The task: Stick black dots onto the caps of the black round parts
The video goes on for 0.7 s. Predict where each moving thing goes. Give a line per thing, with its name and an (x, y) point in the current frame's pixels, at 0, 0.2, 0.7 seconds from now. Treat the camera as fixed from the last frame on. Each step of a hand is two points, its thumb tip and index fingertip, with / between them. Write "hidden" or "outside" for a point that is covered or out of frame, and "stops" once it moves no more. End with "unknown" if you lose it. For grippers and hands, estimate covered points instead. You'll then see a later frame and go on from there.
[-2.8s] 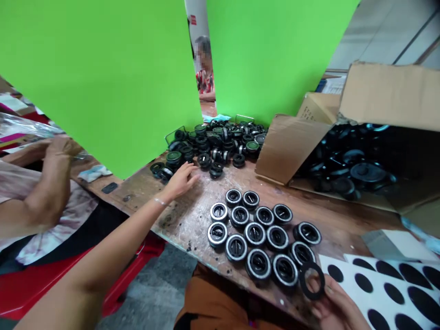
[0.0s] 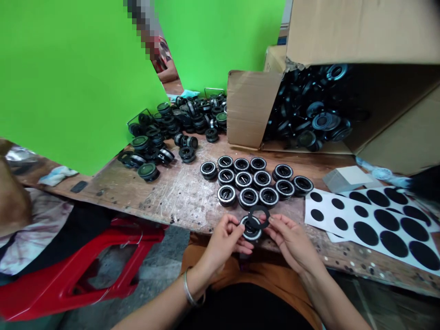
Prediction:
black ring sticker: (259, 216) (262, 218) (257, 228)
left hand: (249, 224)/(239, 224) (248, 227)/(241, 231) (249, 229)/(245, 232)
right hand: (269, 218)/(269, 221) (271, 219)/(271, 220) (266, 226)/(269, 232)

